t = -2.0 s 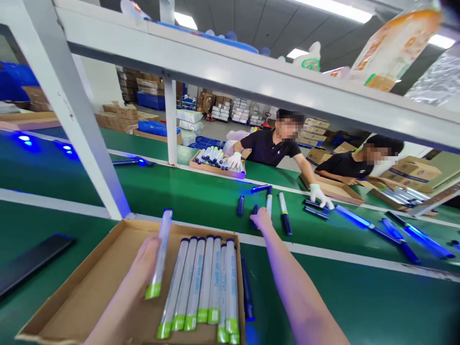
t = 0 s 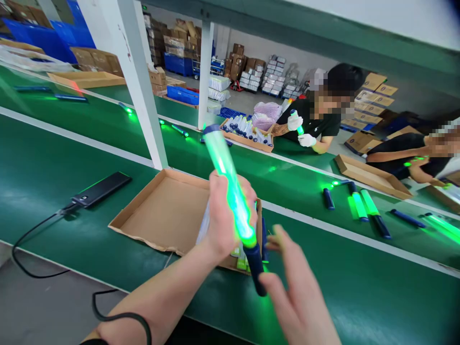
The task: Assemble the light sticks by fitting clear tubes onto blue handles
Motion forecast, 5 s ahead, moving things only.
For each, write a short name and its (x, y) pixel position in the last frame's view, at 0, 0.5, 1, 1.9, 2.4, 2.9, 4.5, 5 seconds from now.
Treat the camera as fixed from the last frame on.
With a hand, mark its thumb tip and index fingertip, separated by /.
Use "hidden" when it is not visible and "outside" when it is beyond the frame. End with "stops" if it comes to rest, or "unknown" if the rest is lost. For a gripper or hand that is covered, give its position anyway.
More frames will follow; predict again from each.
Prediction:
clear tube with green collar: (231, 187) (260, 209) (310, 246) (320, 174) stops
blue handle: (256, 268) hidden hidden (340, 195) stops
clear tube with green collar: (203, 228) (203, 228) (203, 228) (226, 202) (239, 206) (230, 205) (380, 318) (368, 342)
blue handle: (264, 240) (264, 240) (264, 240) (265, 240) (274, 300) (259, 287) hidden hidden
left hand: (234, 173)/(245, 189) (344, 327)/(319, 314) (303, 272)/(300, 263) (228, 184)/(230, 184) (233, 177)/(240, 178) (217, 171)/(229, 175) outside/(359, 327) (398, 339)/(365, 318)

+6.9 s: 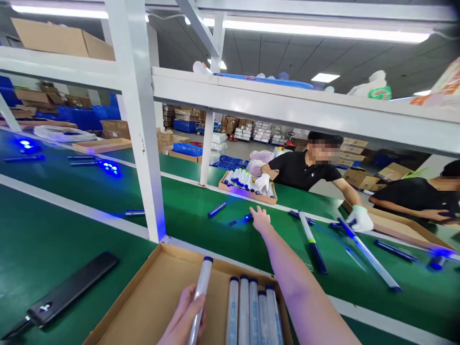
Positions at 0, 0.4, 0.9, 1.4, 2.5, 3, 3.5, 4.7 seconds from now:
clear tube with green collar: (200, 299) (205, 293) (253, 325) (262, 337) outside outside (288, 233) (411, 267)
blue handle: (250, 218) (265, 252) outside outside hidden hidden (340, 270) (420, 283)
clear tube with green collar: (233, 311) (233, 311) (233, 311) (233, 311) (233, 311) (233, 311) (218, 326) outside
left hand: (202, 287)/(201, 292) (205, 261)/(208, 267) (260, 287)/(250, 296) (288, 313)/(265, 322) unknown
right hand: (247, 216)/(249, 210) (261, 258)/(256, 244) outside outside unknown

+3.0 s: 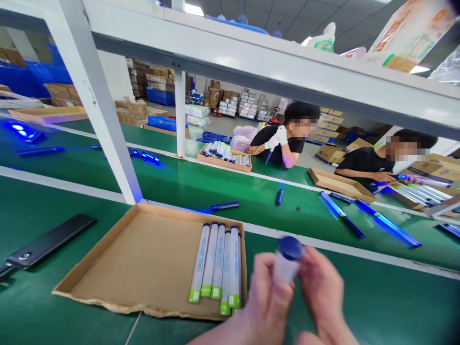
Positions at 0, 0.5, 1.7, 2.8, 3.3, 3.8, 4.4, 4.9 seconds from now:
clear tube with green collar: (286, 264) (255, 195) (337, 209) (337, 209) (337, 209) (337, 209) (337, 209) hidden
blue handle: hidden (287, 214) (348, 225) (348, 225) (348, 225) (348, 225) hidden hidden
clear tube with green collar: (199, 263) (188, 258) (184, 245) hidden hidden (264, 186) (252, 191) (252, 191)
blue handle: (226, 206) (226, 206) (225, 323) hidden hidden hidden (269, 216) (269, 216)
clear tube with green collar: (210, 260) (210, 260) (210, 260) (210, 260) (210, 260) (210, 260) (194, 241) (162, 244)
blue handle: hidden hidden hidden hidden hidden hidden (185, 186) (206, 194)
left hand: (282, 286)/(288, 276) (193, 247)/(195, 248) (187, 201)/(193, 215) unknown

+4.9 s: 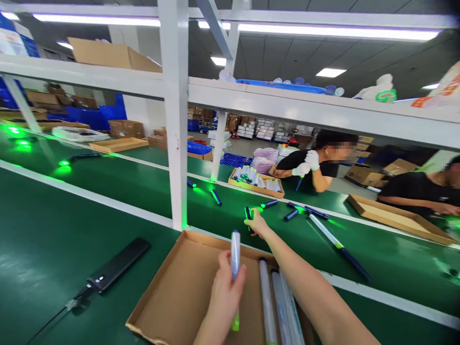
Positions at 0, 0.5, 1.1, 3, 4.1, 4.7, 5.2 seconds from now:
clear tube with green collar: (235, 280) (269, 275) (301, 286) (337, 314) outside stops
blue handle: (249, 220) outside outside hidden outside stops
clear tube with green collar: (267, 302) (267, 302) (267, 302) (267, 302) hidden (285, 271) (290, 283)
blue handle: hidden hidden hidden (347, 231) (330, 227) outside outside
left hand: (243, 264)/(235, 258) (259, 246)/(254, 252) (308, 259)/(288, 263) (379, 337)/(374, 328) unknown
right hand: (242, 219)/(245, 217) outside outside outside/(384, 322) (326, 230)/(328, 227) outside outside

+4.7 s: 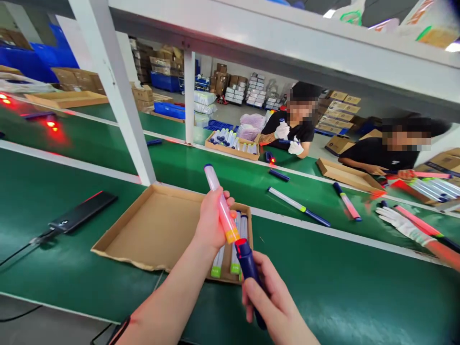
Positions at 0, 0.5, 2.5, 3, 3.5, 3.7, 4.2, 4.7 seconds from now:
clear tube with green collar: (221, 203) (218, 209) hidden hidden (254, 205) (273, 184) (287, 179) (287, 179)
blue handle: (252, 283) (244, 281) hidden hidden (310, 296) (292, 230) (300, 199) (300, 199)
clear tube with green collar: (218, 261) (218, 261) (218, 261) (218, 261) (218, 261) (218, 261) (210, 231) (219, 221)
blue handle: hidden hidden (260, 180) (260, 180) (260, 180) (260, 180) (261, 179) (271, 196)
left hand: (223, 186)/(223, 192) (233, 193)/(224, 200) (350, 294)/(332, 281) (344, 297)/(321, 281) (241, 180)/(256, 191) (252, 204)/(245, 197) (219, 213)/(216, 209) (224, 202)/(220, 204)
right hand: (249, 274)/(242, 257) (240, 288)/(242, 259) unknown

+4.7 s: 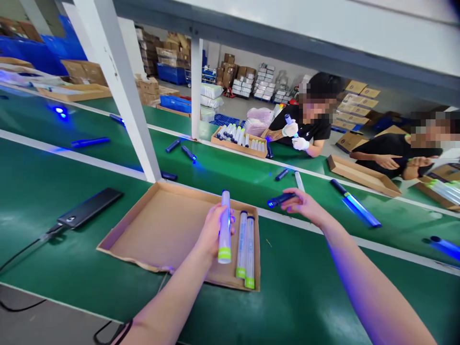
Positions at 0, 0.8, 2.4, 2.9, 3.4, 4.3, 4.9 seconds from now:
clear tube with green collar: (225, 226) (225, 232) (257, 270) (269, 233) (274, 216) (286, 177) (286, 177)
blue handle: (282, 199) (253, 306) outside hidden hidden (309, 193) (309, 193)
clear tube with green collar: (241, 244) (241, 244) (241, 244) (241, 244) (241, 244) (235, 208) (234, 212)
blue handle: (169, 176) (169, 176) (169, 176) (169, 176) (169, 176) (317, 215) (259, 299)
left hand: (231, 205)/(226, 206) (223, 196)/(223, 208) (275, 229)/(273, 230) unknown
right hand: (278, 201)/(278, 198) (255, 306)/(250, 281) (289, 320)/(273, 289) unknown

